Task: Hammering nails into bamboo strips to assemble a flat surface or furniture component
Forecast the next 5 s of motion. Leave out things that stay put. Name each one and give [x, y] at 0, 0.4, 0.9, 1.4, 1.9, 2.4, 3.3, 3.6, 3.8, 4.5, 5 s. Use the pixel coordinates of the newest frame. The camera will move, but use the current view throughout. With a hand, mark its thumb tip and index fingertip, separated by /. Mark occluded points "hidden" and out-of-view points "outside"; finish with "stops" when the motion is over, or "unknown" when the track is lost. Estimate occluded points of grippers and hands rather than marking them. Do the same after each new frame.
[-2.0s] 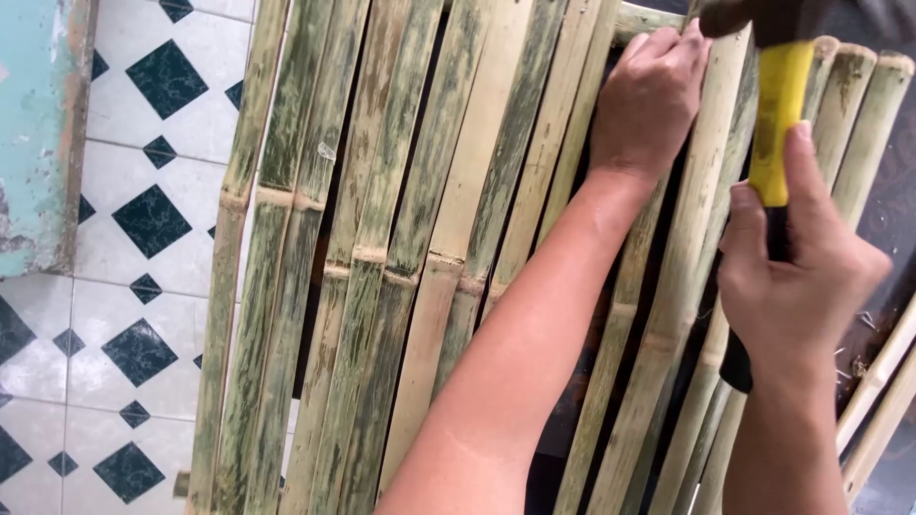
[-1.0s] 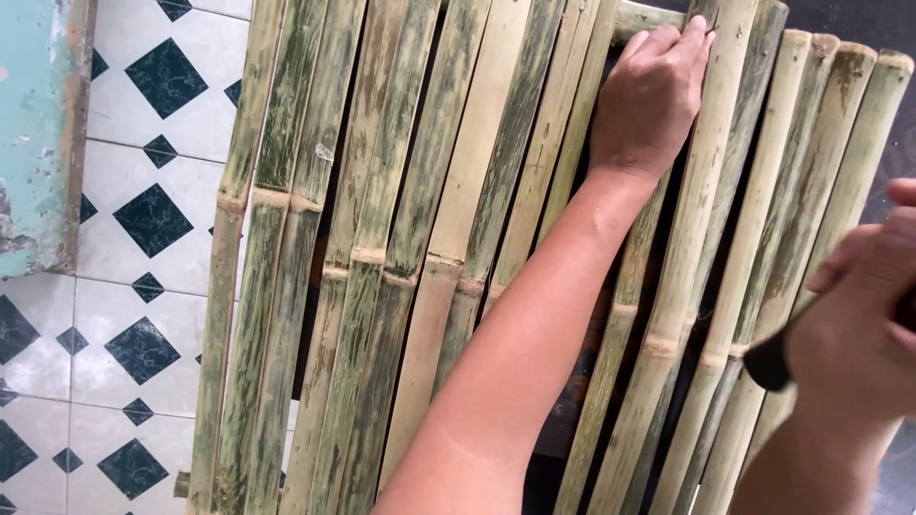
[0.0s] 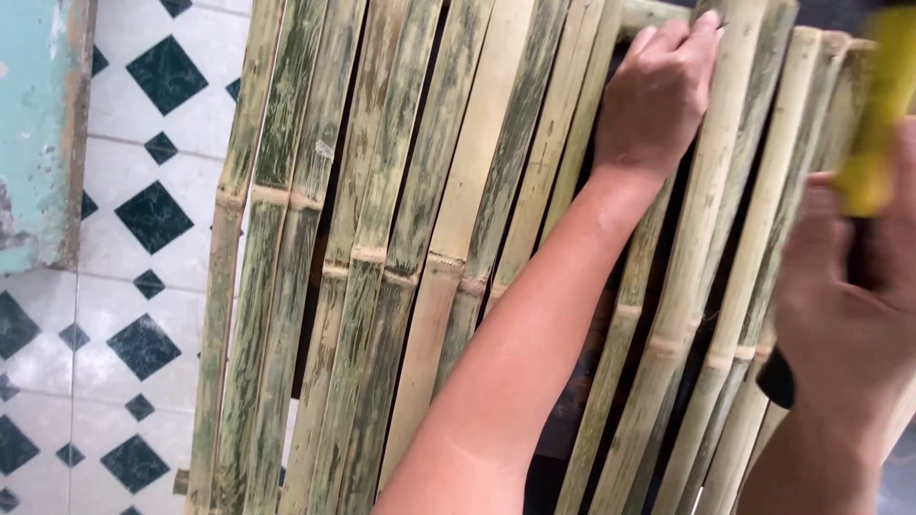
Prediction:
claw hammer with yellow and black handle: [870, 160] [786, 157] [775, 163] [878, 169] [858, 164] [883, 176] [776, 163] [885, 192] [815, 160] [774, 162] [783, 165]
left hand: [711, 38]/[710, 18] [705, 46]/[706, 19] [694, 49]/[711, 17] [705, 43]/[710, 15] [704, 47]/[706, 14] [716, 40]/[711, 7] [704, 45]/[709, 28] [709, 43]/[712, 8] [710, 42]/[711, 16] [697, 46]/[708, 29] [713, 48]/[707, 17]
right hand: [810, 199]/[902, 134] [754, 189]/[817, 134] [747, 193]/[802, 141] [823, 201]/[835, 166] [810, 194]/[903, 141] [837, 200]/[814, 189] [748, 187]/[802, 130] [850, 196]/[822, 188] [778, 190]/[842, 131] [746, 192]/[804, 134] [756, 193]/[802, 130]

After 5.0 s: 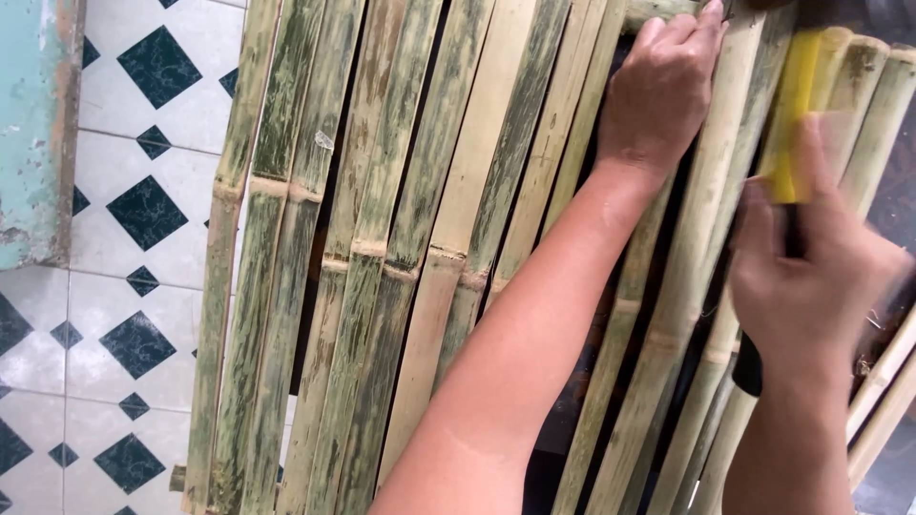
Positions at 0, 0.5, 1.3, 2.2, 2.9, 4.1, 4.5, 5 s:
claw hammer with yellow and black handle: [790, 154] [801, 152] [788, 156] [892, 186] [790, 152] [792, 154] [898, 179] [856, 162]
right hand: [762, 184]/[811, 119] [764, 180]/[836, 125] [761, 185]/[815, 129] [858, 192]/[833, 183] [762, 180]/[822, 119] [765, 178]/[823, 121] [856, 193]/[838, 182] [810, 189]/[900, 130]

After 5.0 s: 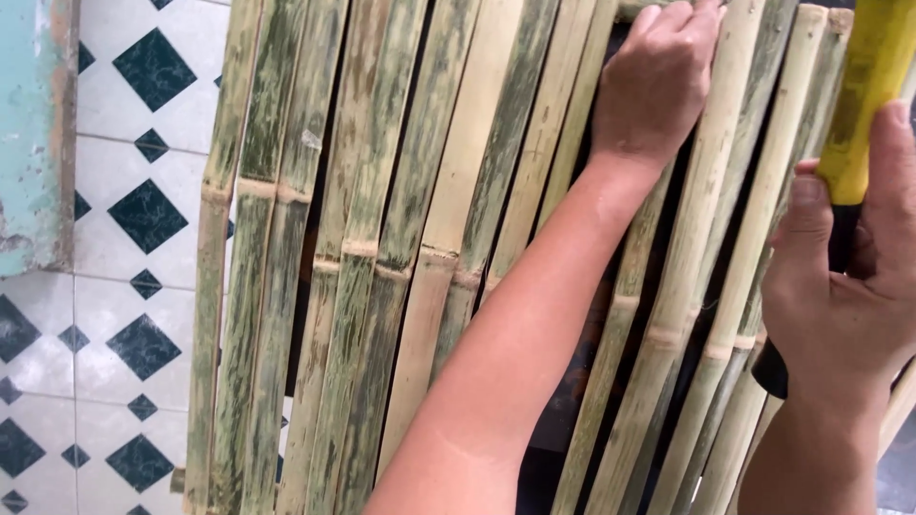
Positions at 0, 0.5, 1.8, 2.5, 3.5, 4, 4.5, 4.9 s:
claw hammer with yellow and black handle: [850, 154] [838, 149] [890, 166] [829, 146] [821, 136] [859, 147] [773, 138] [850, 158]
left hand: [715, 17]/outside [707, 21]/outside [726, 16]/outside [719, 54]/[695, 11] [733, 55]/outside [739, 47]/outside [729, 48]/outside [727, 47]/outside
right hand: [804, 182]/[896, 121] [790, 188]/[850, 124] [850, 183]/[835, 169] [784, 178]/[868, 117] [781, 179]/[850, 111] [811, 174]/[803, 162] [747, 166]/[803, 103] [805, 177]/[789, 168]

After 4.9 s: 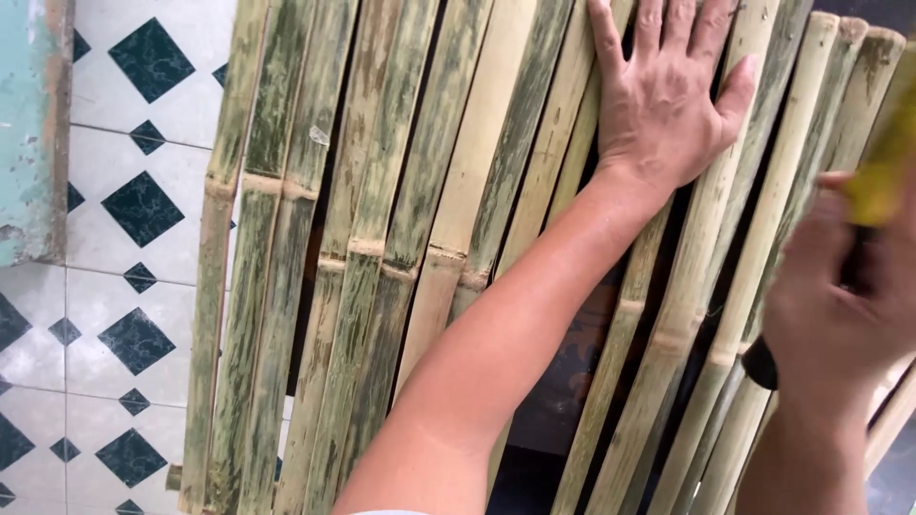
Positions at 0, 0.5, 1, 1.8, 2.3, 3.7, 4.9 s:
claw hammer with yellow and black handle: [880, 179] [889, 177] [876, 170] [840, 175] [897, 209] [809, 163] [824, 164]
right hand: [832, 197]/[816, 187] [836, 198]/[822, 191] [818, 194]/[815, 185] [797, 210]/[874, 157] [874, 215]/[845, 200] [785, 186]/[839, 132] [779, 191]/[854, 128]

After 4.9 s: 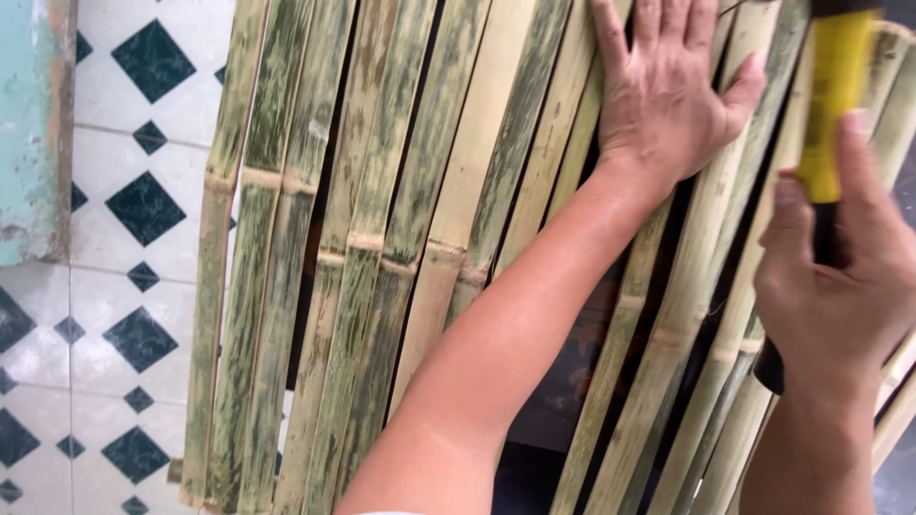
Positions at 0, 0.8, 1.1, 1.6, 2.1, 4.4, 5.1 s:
claw hammer with yellow and black handle: [824, 154] [907, 224] [802, 156] [822, 160] [875, 179] [883, 280] [805, 152]
right hand: [779, 183]/[854, 118] [901, 200]/[867, 183] [784, 181]/[845, 123] [793, 181]/[856, 130] [825, 187]/[839, 161] [896, 195]/[867, 174] [770, 174]/[826, 121]

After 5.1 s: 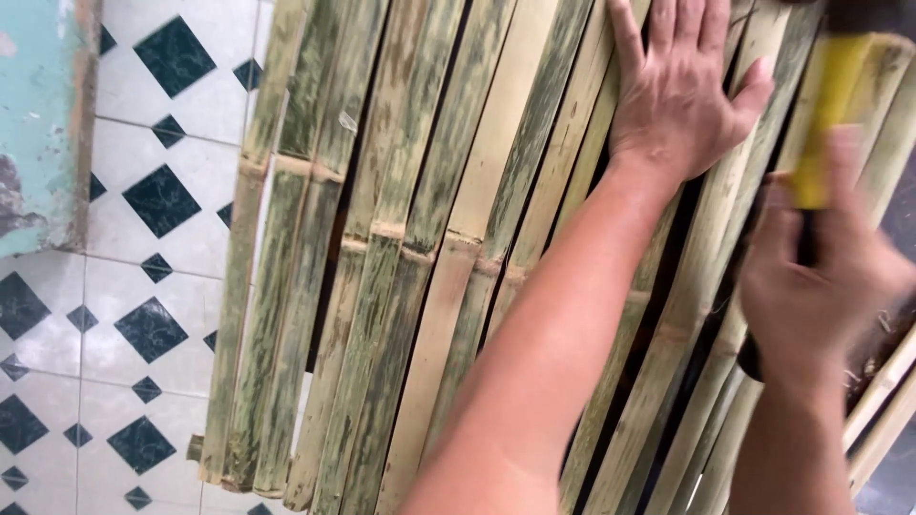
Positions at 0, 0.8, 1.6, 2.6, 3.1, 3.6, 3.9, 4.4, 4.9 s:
claw hammer with yellow and black handle: [817, 164] [760, 192] [868, 193] [829, 187] [884, 175] [825, 177] [887, 174] stops
left hand: [766, 64]/outside [738, 69]/outside [796, 85]/outside [779, 69]/outside stops
right hand: [783, 185]/[838, 136] [727, 224]/[741, 193] [841, 239]/[805, 231] [814, 231]/[876, 170] [857, 220]/outside [809, 220]/[867, 158] [847, 219]/outside [856, 222]/outside [849, 224]/outside

